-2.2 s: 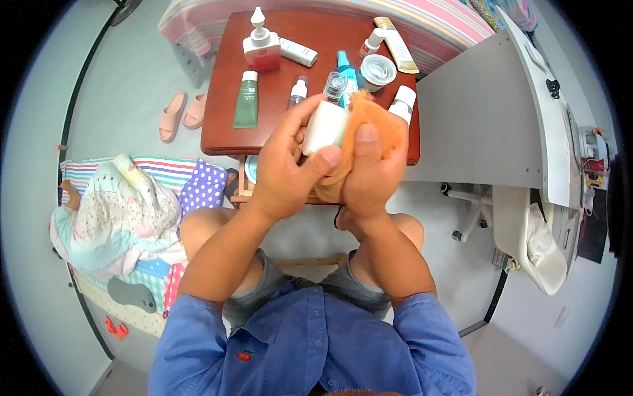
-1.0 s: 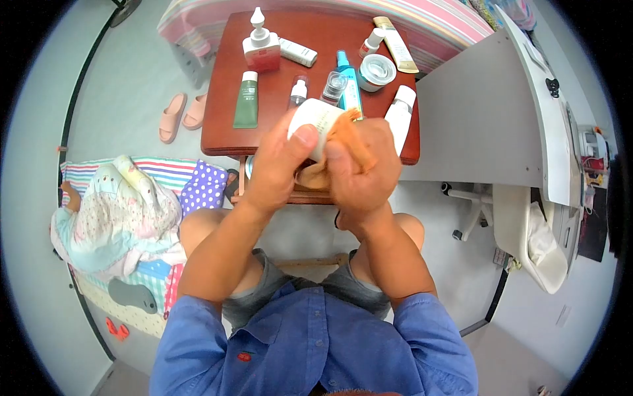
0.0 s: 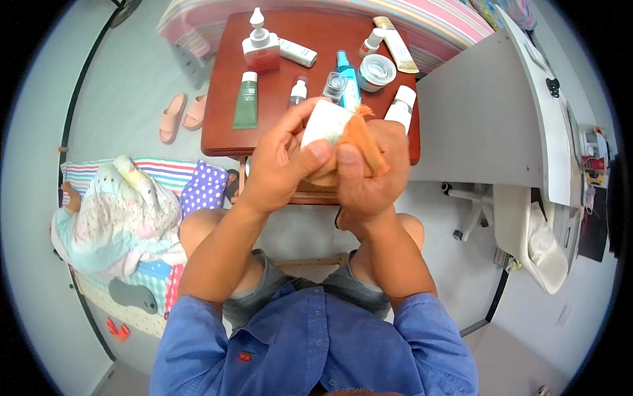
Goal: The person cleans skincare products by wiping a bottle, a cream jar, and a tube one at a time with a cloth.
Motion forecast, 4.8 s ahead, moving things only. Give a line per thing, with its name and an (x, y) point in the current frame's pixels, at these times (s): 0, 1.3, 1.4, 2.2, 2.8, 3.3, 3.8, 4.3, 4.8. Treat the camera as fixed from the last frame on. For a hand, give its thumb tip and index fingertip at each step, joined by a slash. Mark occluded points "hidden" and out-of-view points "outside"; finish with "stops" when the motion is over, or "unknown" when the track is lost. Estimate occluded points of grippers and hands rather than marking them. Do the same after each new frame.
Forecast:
white cream jar: (325, 128) (313, 137) (317, 155) (318, 121) (325, 142) (332, 141) (313, 124) (326, 133) (317, 121)
orange cloth: (356, 147) (343, 145) (344, 140) (340, 146) (365, 130) (365, 135) (340, 147) (362, 136) (334, 145)
left hand: (327, 139)/(325, 98) (340, 172)/(327, 104) (337, 179)/(331, 111) (299, 110)/(323, 99) (332, 149)/(332, 115) (315, 137)/(333, 110) (300, 119)/(322, 103) (324, 146)/(324, 103) (328, 146)/(311, 87)
right hand: (336, 145)/(351, 131) (334, 148)/(339, 129) (331, 145)/(338, 127) (329, 140)/(353, 126) (360, 126)/(371, 110) (376, 105)/(367, 98) (338, 145)/(351, 128) (371, 114)/(367, 106) (324, 147)/(342, 131)

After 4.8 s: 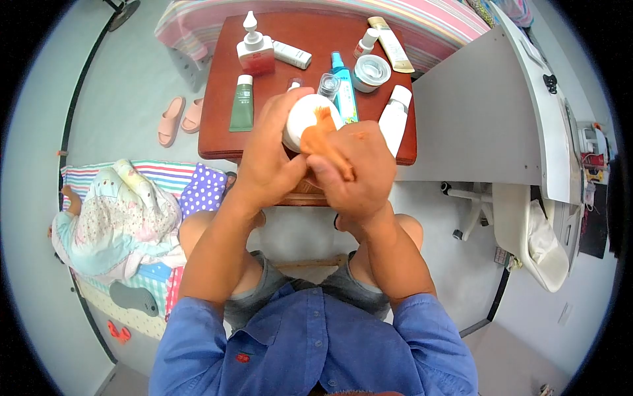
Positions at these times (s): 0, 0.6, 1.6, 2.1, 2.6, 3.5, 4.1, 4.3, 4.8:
white cream jar: (310, 123) (319, 159) (333, 143) (313, 143) (323, 141) (332, 140) (310, 124) (320, 140) (317, 154)
orange cloth: (325, 147) (342, 131) (367, 129) (340, 136) (356, 153) (363, 151) (340, 144) (358, 127) (340, 130)
left hand: (321, 148)/(303, 89) (324, 174)/(331, 121) (340, 157)/(331, 114) (328, 166)/(321, 108) (343, 179)/(326, 113) (342, 162)/(323, 104) (323, 141)/(311, 100) (343, 170)/(324, 113) (328, 174)/(324, 114)
right hand: (316, 149)/(334, 132) (321, 134)/(332, 119) (377, 103)/(361, 101) (324, 137)/(336, 125) (362, 110)/(348, 104) (377, 106)/(356, 99) (354, 122)/(356, 113) (361, 116)/(360, 107) (325, 130)/(335, 117)

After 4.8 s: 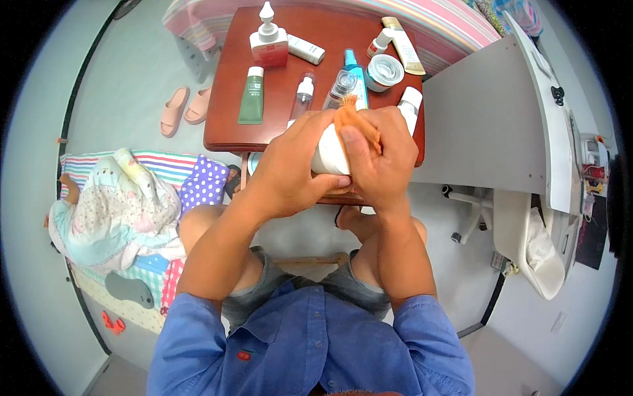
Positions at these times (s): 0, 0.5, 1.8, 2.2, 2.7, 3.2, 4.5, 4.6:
white cream jar: (331, 151) (338, 149) (323, 123) (337, 132) (327, 165) (357, 158) (304, 148) (295, 150)
orange cloth: (357, 129) (372, 132) (353, 142) (372, 141) (344, 140) (385, 143) (337, 142) (328, 144)
left hand: (341, 172)/(341, 112) (349, 175)/(348, 109) (330, 128)/(322, 94) (356, 169)/(339, 101) (336, 176)/(337, 119) (368, 191)/(358, 115) (313, 169)/(303, 109) (305, 167)/(296, 109)
right hand: (342, 128)/(352, 116) (367, 113)/(371, 107) (369, 126)/(369, 112) (386, 114)/(376, 107) (331, 146)/(345, 134) (394, 114)/(366, 102) (340, 127)/(334, 118) (329, 132)/(326, 122)

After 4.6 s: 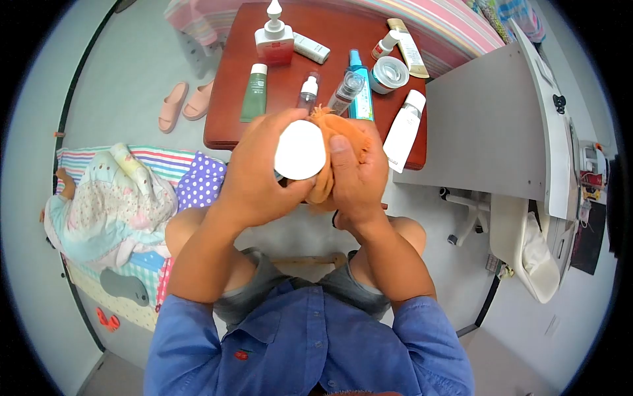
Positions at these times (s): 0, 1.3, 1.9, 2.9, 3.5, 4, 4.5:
white cream jar: (300, 150) (261, 107) (259, 102) stops
orange cloth: (334, 147) (291, 165) (271, 166) (330, 137) (350, 148) (345, 164) (351, 138)
green tube with white cap: (254, 94) (254, 94) (261, 73) (294, 138) (322, 143) (321, 150) (321, 133)
left hand: (310, 169)/(303, 109) (262, 117)/(250, 74) (271, 70)/(249, 84) (304, 125)/(317, 116) (316, 125)/(322, 119) (331, 150)/(330, 125) (321, 122)/(322, 109)
right hand: (337, 134)/(333, 123) (284, 142)/(293, 128) (264, 159)/(269, 140) (334, 119)/(343, 110) (376, 106)/(363, 94) (360, 112)/(345, 103) (354, 117)/(356, 106)

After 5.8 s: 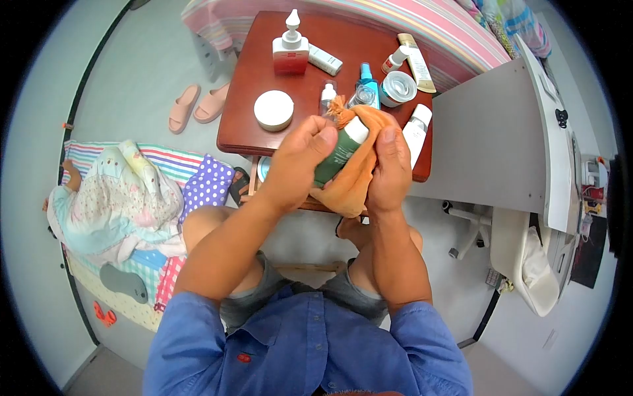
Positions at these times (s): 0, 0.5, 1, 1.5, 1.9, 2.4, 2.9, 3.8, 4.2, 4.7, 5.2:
orange cloth: (360, 166) (362, 139) (355, 177) (367, 147) (331, 153) (334, 153) (332, 147) (397, 141) (364, 139) (391, 134) (387, 141)
green tube with white cap: (339, 153) (331, 144) (334, 149) (341, 146) (322, 120) (325, 116) (322, 116) (366, 169) (345, 135) (360, 143) (359, 155)
left hand: (329, 122)/(345, 121) (350, 148)/(331, 121) (346, 163)/(347, 133) (341, 135)/(339, 124) (319, 115)/(325, 108) (320, 118)/(323, 108) (305, 107)/(326, 105) (364, 153)/(361, 139) (336, 132)/(344, 126) (356, 147)/(350, 122) (353, 143)/(366, 136)
right hand: (394, 121)/(361, 107) (363, 123)/(352, 107) (380, 124)/(361, 128) (373, 127)/(375, 114) (325, 150)/(337, 131) (339, 154)/(342, 132) (338, 146)/(347, 129) (406, 135)/(409, 121) (366, 139)/(376, 123) (388, 127)/(392, 114) (391, 125)/(398, 112)

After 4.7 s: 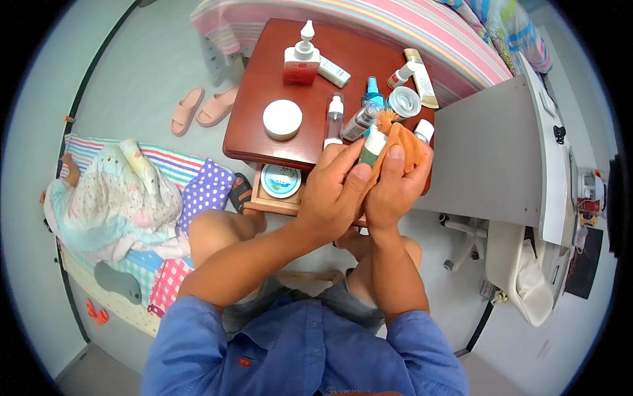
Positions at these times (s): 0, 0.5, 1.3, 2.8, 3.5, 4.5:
orange cloth: (398, 150) (393, 157) (354, 167) (353, 157) (356, 158) (384, 175)
green tube with white cap: (368, 157) (366, 169) (343, 135) (335, 132) (338, 134) (373, 162)
left hand: (365, 162)/(359, 137) (362, 157)/(373, 151) (341, 135)/(344, 123) (320, 123)/(331, 113) (324, 125)/(339, 120) (365, 162)/(368, 147)
right hand: (396, 144)/(399, 131) (398, 142)/(405, 129) (359, 154)/(363, 143) (339, 156)/(354, 142) (344, 155)/(362, 141) (409, 143)/(404, 126)

